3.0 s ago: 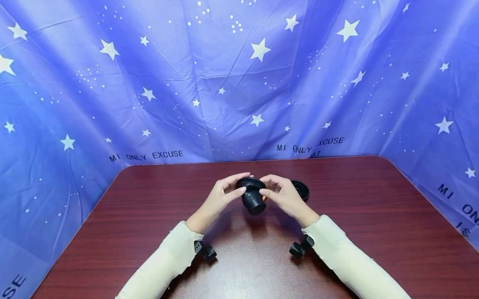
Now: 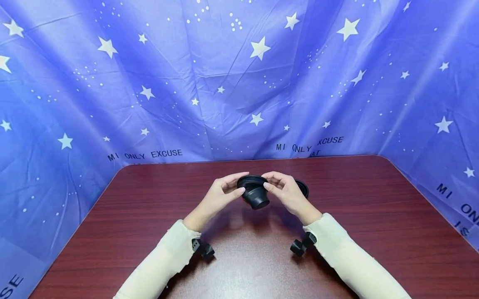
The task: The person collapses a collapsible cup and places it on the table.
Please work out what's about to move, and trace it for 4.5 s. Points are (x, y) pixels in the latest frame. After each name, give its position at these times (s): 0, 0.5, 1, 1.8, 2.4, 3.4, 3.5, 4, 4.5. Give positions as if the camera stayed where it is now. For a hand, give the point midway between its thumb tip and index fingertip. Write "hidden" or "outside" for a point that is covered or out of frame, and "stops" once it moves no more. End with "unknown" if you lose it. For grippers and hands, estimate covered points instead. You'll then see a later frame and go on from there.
black collapsible cup: (254, 191) (252, 195) (254, 203) (255, 192) (254, 198) (254, 193) stops
left hand: (251, 182) (250, 185) (255, 191) (252, 185) (253, 188) (251, 183) stops
right hand: (265, 183) (262, 185) (257, 193) (264, 183) (258, 188) (262, 184) stops

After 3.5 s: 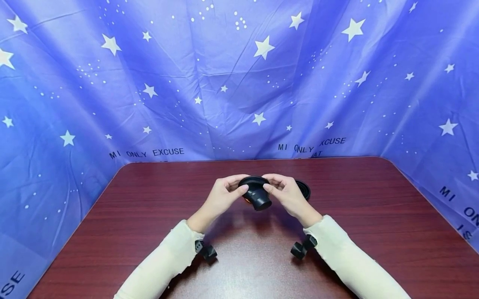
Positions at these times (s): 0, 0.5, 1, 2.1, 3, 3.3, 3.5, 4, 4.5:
black collapsible cup: (256, 193) (254, 193) (254, 192) (253, 190) (255, 185) (256, 183) (255, 183) (253, 189) (255, 193)

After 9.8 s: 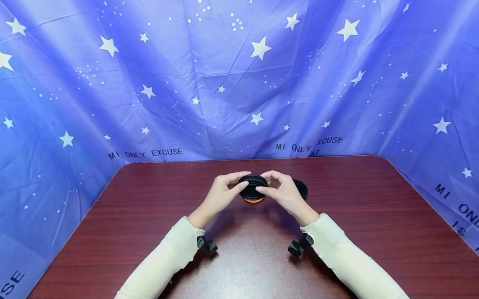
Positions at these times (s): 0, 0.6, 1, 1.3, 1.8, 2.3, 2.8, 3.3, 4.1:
black collapsible cup: (253, 186) (251, 186) (250, 188) (248, 187) (244, 187) (241, 189) (240, 188) (223, 183) (218, 191)
left hand: (253, 179) (250, 180) (251, 182) (250, 182) (246, 182) (242, 187) (240, 187) (226, 182) (220, 189)
right hand: (260, 185) (259, 188) (258, 191) (258, 190) (257, 183) (248, 190) (247, 189) (264, 180) (307, 174)

